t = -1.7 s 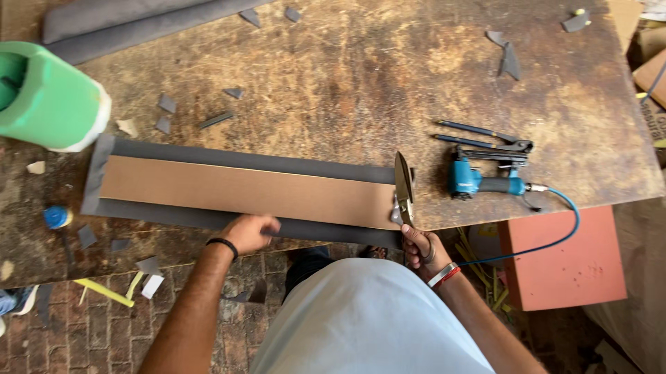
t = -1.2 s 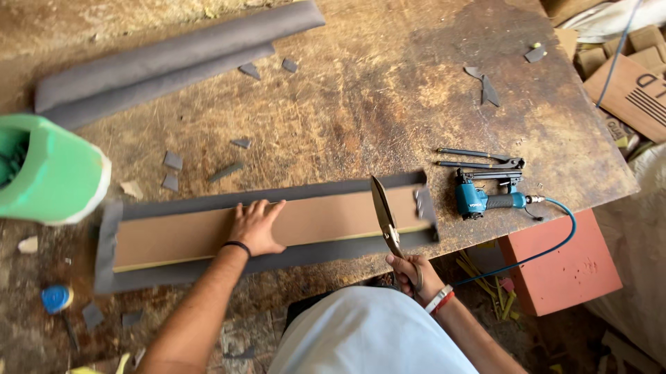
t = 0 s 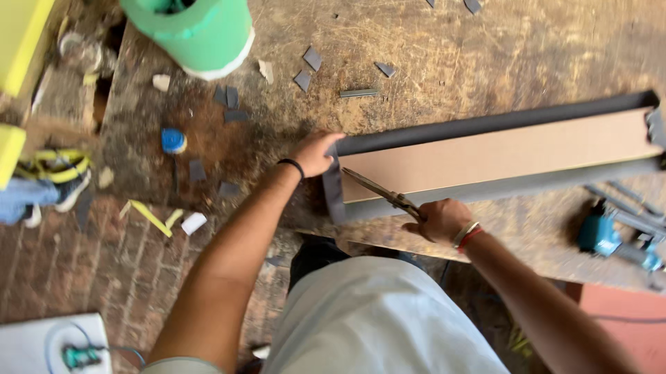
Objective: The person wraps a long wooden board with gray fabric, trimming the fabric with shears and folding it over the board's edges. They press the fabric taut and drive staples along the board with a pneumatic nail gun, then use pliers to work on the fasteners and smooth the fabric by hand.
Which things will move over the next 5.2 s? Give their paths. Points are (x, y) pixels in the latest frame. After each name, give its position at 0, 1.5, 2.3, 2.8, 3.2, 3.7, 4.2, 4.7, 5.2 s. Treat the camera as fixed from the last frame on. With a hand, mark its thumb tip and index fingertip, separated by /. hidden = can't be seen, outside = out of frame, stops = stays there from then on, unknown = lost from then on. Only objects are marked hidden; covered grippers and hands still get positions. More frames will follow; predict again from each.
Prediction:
long wooden board with gray fabric: (497, 156) (498, 162) (498, 160) (500, 158) (490, 150) (487, 145) (478, 138) (478, 140) (481, 146)
large metal shears: (398, 201) (371, 221) (338, 188) (341, 182) (378, 200) (402, 200) (393, 181) (389, 182) (371, 253)
small gray fabric scrap: hidden hidden hidden (323, 169) (314, 188) stops
left hand: (331, 157)/(342, 135) (331, 161)/(330, 157) (320, 167)/(318, 162) (317, 175)/(316, 173) (329, 193)/(316, 176) (344, 196)/(341, 198) (336, 196)/(337, 194) (336, 198)/(336, 197) (325, 201)/(324, 204)
right hand: (402, 226)/(424, 225) (387, 244)/(394, 264) (333, 212)/(343, 228) (334, 206)/(344, 222) (382, 228)/(401, 240) (428, 219)/(437, 224) (415, 197)/(436, 191) (412, 200)/(433, 192) (392, 285)/(400, 295)

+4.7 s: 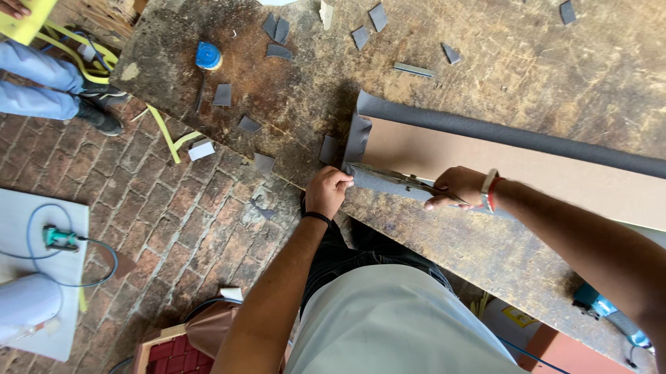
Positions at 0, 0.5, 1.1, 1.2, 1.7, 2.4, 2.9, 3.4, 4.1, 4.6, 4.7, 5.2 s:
long wooden board with gray fabric: (515, 171) (515, 179) (520, 202) (521, 206) (520, 209) (515, 200) (500, 204) (515, 211) (515, 211) (524, 217) (525, 213) (558, 214)
large metal shears: (408, 183) (365, 245) (331, 223) (330, 222) (340, 224) (328, 211) (330, 201) (342, 206) (312, 89) (312, 68) stops
left hand: (350, 181)/(350, 180) (337, 180)/(335, 183) (337, 185)/(335, 189) (335, 187)/(334, 191) (327, 182)/(328, 180) (359, 176)/(355, 170) (350, 166)/(347, 166) (327, 157)/(329, 146) (323, 105)/(311, 89) (414, 177)/(426, 151) (435, 190)/(448, 166) (500, 222)/(527, 176)
right hand: (424, 209)/(447, 208) (374, 282)/(377, 295) (315, 247)/(313, 262) (316, 246)/(314, 263) (324, 248)/(324, 266) (320, 240)/(297, 240) (315, 216)/(304, 227) (320, 221)/(318, 236) (384, 243)/(385, 239) (431, 271)/(439, 267) (466, 280)/(477, 277) (596, 292)/(611, 293)

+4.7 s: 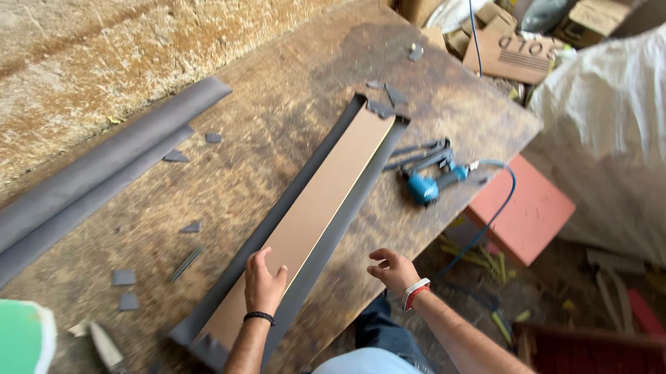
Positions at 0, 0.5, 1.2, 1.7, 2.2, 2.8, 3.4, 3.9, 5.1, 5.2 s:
long wooden board with gray fabric: (304, 223) (320, 196) (321, 191) (320, 192) (320, 189) (326, 190) (328, 193) (312, 197) (352, 207) (356, 206)
black pincer pliers: (419, 155) (419, 155) (419, 155) (419, 155) (419, 155) (419, 155) (419, 155) (411, 157) (450, 100) (450, 100)
left hand: (283, 267)/(268, 249) (335, 221)/(306, 190) (336, 235)/(306, 195) (334, 237)/(305, 196) (335, 237)/(306, 197) (332, 241)/(303, 201) (331, 239)/(302, 199) (318, 236)/(288, 202) (364, 162)/(374, 165) (375, 166)/(385, 169)
right hand: (370, 269)/(373, 256) (404, 177)/(409, 168) (408, 142)/(410, 139) (392, 134)/(395, 135) (450, 124)/(447, 128) (473, 119)/(452, 135) (422, 192)/(420, 184) (394, 181)/(386, 162) (370, 188)/(378, 173) (375, 189)/(390, 174)

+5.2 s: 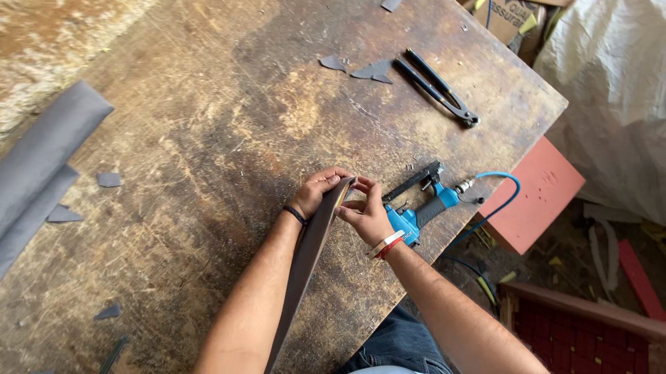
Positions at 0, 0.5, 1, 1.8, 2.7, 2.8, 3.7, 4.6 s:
long wooden board with gray fabric: (305, 268) (306, 269) (299, 266) (291, 272) (293, 264) (292, 263) (294, 258) (282, 171)
blue pneumatic staple gun: (418, 209) (418, 209) (418, 209) (418, 209) (374, 192) (362, 187) (385, 195) (395, 205)
left hand: (338, 174)/(352, 176) (351, 181)/(351, 190) (344, 179)/(342, 169) (320, 183)/(320, 165) (317, 178)/(314, 160) (318, 180)/(313, 165) (311, 190)/(294, 162) (281, 186)/(266, 163)
right hand: (339, 208)/(358, 180) (346, 214)/(358, 191) (346, 191)/(341, 201) (343, 201)/(346, 192) (359, 197)/(360, 194) (347, 191)/(351, 193) (371, 214)/(381, 176) (360, 239)/(360, 221)

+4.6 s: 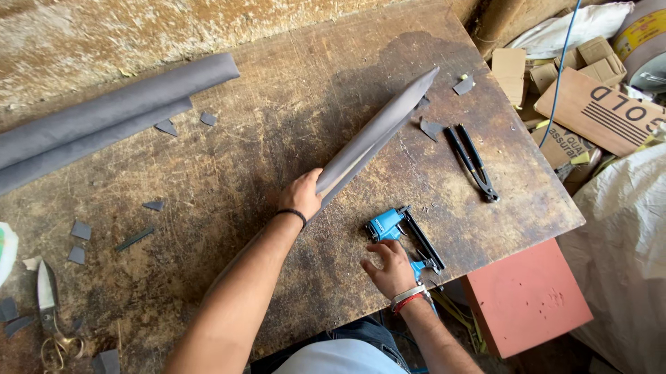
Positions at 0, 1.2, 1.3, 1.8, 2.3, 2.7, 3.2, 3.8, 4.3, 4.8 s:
blue pneumatic staple gun: (404, 241) (404, 241) (404, 241) (404, 241) (404, 241) (404, 241) (406, 239) (260, 282) (243, 292) (289, 288)
left hand: (321, 192)/(319, 170) (255, 279)/(252, 251) (257, 279)/(252, 251) (256, 276)/(255, 265) (247, 283)/(240, 250) (252, 274)/(249, 249) (246, 275)/(244, 247) (254, 269)/(251, 241) (254, 275)/(253, 244) (254, 275)/(250, 246)
right hand: (364, 261)/(370, 248) (253, 271)/(248, 267) (253, 271)/(248, 266) (264, 255)/(260, 277) (251, 267)/(252, 270) (250, 284)/(248, 280) (397, 247)/(425, 220) (278, 294)/(295, 291) (266, 300)/(286, 301) (302, 293)/(320, 282)

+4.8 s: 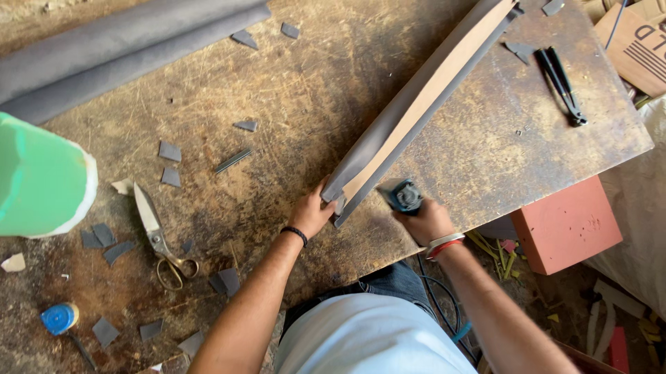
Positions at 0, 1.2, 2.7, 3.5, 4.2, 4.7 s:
long wooden board with gray fabric: (421, 107) (406, 85) (384, 179) (384, 196) (392, 187) (379, 197)
blue pneumatic staple gun: (406, 203) (510, 156) stops
left hand: (333, 203)/(325, 175) (260, 182)/(228, 174) (401, 195)/(373, 156) (440, 128)/(438, 140) (449, 131)/(441, 140) (438, 137)/(434, 123)
right hand: (395, 214)/(408, 205) (418, 87)/(415, 66) (430, 108)/(433, 92) (430, 148)/(441, 133) (448, 140)/(440, 150) (427, 149)/(419, 146)

